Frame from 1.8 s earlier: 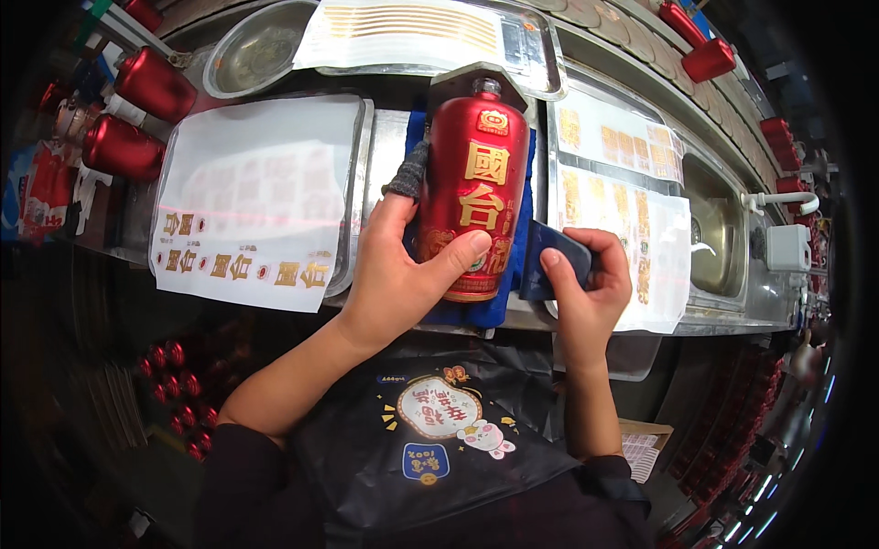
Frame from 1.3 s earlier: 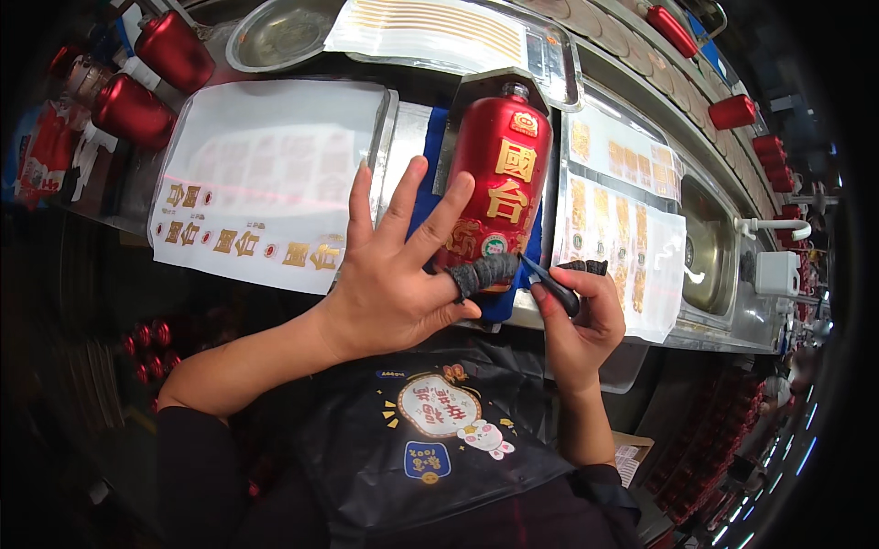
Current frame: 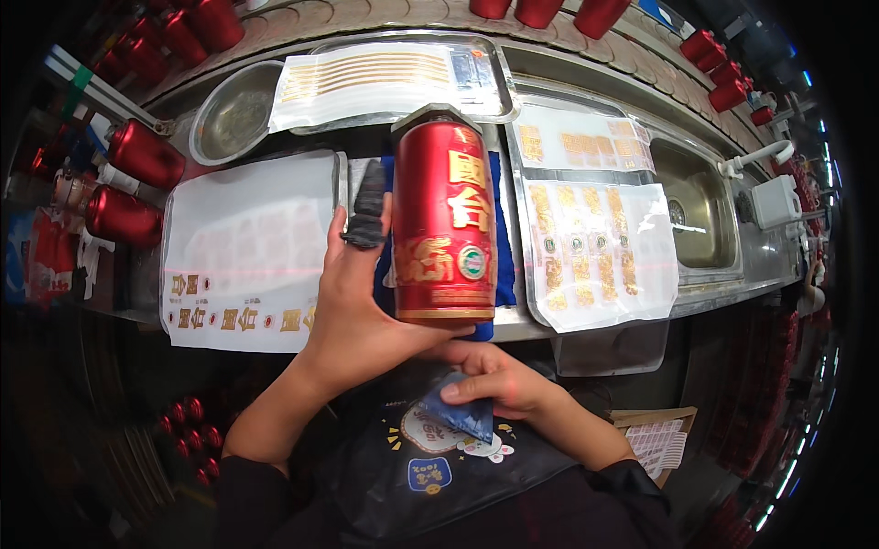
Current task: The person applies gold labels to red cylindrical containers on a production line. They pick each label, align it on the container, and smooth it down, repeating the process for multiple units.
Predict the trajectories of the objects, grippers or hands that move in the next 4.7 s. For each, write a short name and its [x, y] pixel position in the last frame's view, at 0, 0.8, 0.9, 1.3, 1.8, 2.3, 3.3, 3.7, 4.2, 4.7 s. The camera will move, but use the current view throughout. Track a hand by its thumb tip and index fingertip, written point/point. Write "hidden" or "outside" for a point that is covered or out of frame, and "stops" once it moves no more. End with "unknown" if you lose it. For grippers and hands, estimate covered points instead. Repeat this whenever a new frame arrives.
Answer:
blue scraper: [460, 408] [498, 306] [472, 309] [414, 308] [504, 304] [511, 259] [494, 301] [515, 285] [513, 332] hidden
left hand: [472, 318]/[429, 221] [436, 272]/[419, 225] [432, 269]/[423, 230] [386, 251]/[388, 200] [454, 336]/[440, 283] [464, 328]/[444, 238] [448, 345]/[430, 300] [459, 329]/[445, 243] [425, 269]/[395, 213] [442, 266]/[410, 219]
right hand: [447, 399]/[412, 354] [482, 303]/[496, 285] [463, 312]/[464, 289] [424, 339]/[393, 321] [488, 307]/[492, 278] [485, 289]/[495, 270] [496, 291]/[512, 271] [509, 275]/[518, 265] [493, 265]/[490, 276] [472, 269]/[483, 271]

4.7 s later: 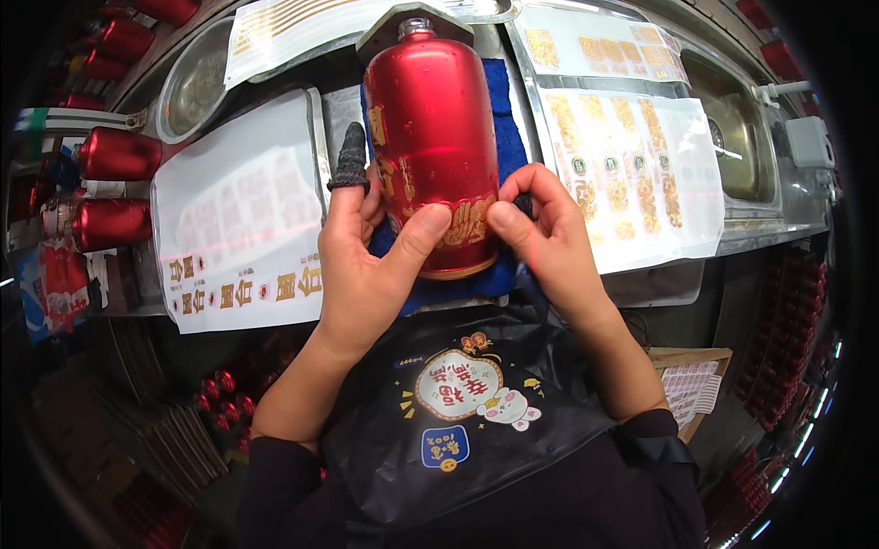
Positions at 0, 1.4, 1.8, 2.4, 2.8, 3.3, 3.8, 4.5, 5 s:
red bottle with gold labels: [431, 151] [430, 151] [437, 149] [439, 149] [440, 135] [405, 164] [452, 197] [385, 473] [400, 463]
blue scraper: hidden [520, 228] [547, 208] [507, 260] [502, 264] [563, 169] hidden hidden hidden
left hand: [444, 205]/[403, 149] [441, 264]/[385, 169] [461, 266]/[440, 198] [446, 258]/[416, 173] [459, 249]/[459, 144] [312, 134]/[318, 95] [398, 36]/[401, 47] [379, 480]/[389, 486] [395, 477]/[405, 482]
right hand: [487, 204]/[503, 204] [527, 205]/[544, 194] [535, 205]/[552, 189] [492, 296]/[495, 289] [494, 282]/[479, 267] [579, 155]/[572, 119] [484, 275]/[501, 136] [335, 298]/[249, 286] [391, 308]/[333, 270]

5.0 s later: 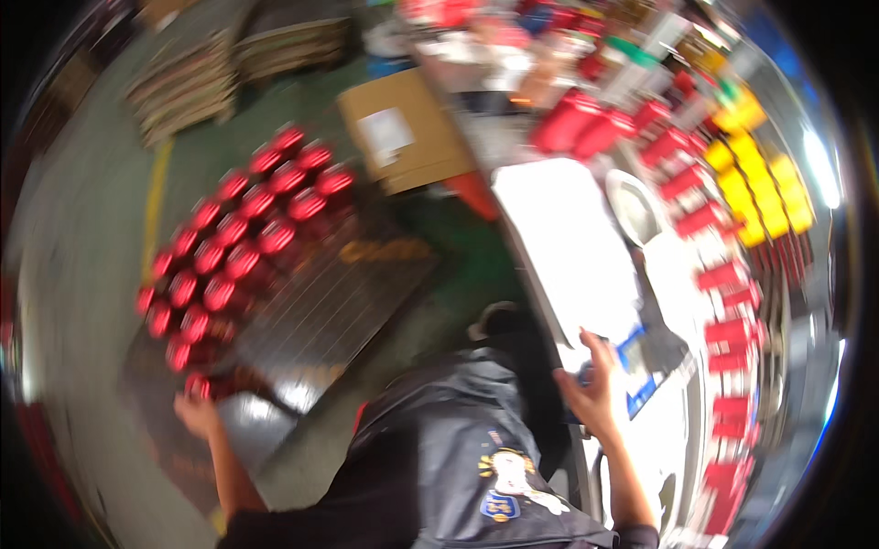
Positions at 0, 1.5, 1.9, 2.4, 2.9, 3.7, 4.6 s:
blue scraper: hidden hidden hidden hidden [598, 446] [617, 455] [622, 453]
plain red bottle: [602, 135] [649, 236] [602, 390] [601, 367] stops
plain red bottle: hidden [744, 268] [744, 268] [744, 268] [715, 265] [562, 124] [551, 156]
left hand: [191, 384]/[184, 396] [676, 211]/[663, 188] [647, 381]/[632, 357] [647, 349]/[640, 315] [718, 271]/[719, 238] [585, 120]/[560, 84] [538, 214]/[551, 181]
right hand: [563, 376]/[585, 335] [604, 402]/[636, 383] [577, 414]/[633, 402] [579, 411]/[624, 393] [610, 424]/[631, 417] [630, 427]/[643, 416] [631, 424]/[642, 415]

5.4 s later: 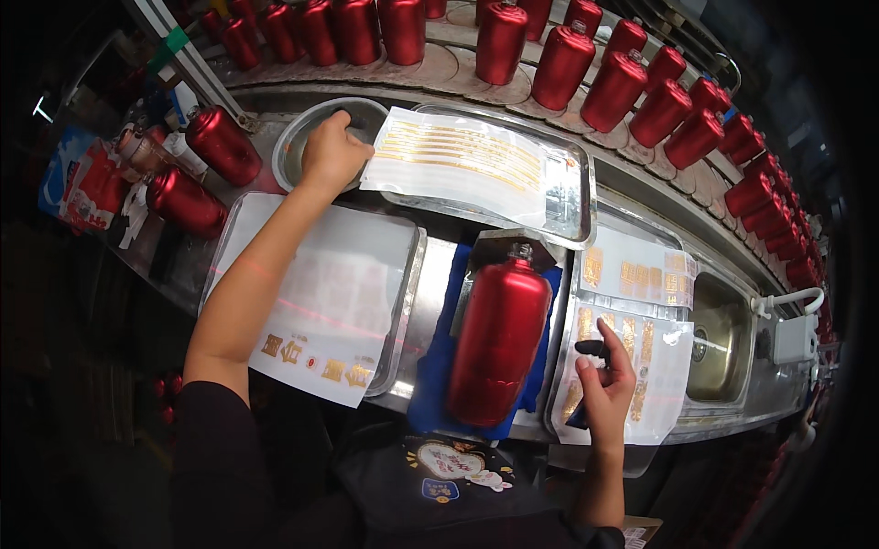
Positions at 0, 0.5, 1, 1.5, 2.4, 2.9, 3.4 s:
blue scraper: [581, 412] [660, 292] [610, 381] [555, 450] hidden hidden [532, 437]
thin gold strip label: [374, 148] [603, 209] [484, 397] [499, 384] [495, 379] stops
left hand: [366, 150]/[350, 135] [585, 191]/[582, 154] [446, 388]/[440, 343] [460, 374]/[455, 330] [458, 365]/[436, 308] [446, 361]/[441, 317] [451, 407]/[427, 406]
right hand: [581, 361]/[600, 320] [610, 227]/[611, 236] [518, 409]/[528, 412] [533, 395]/[539, 403] [517, 388]/[533, 398] [509, 379]/[534, 391] [509, 375]/[534, 387]

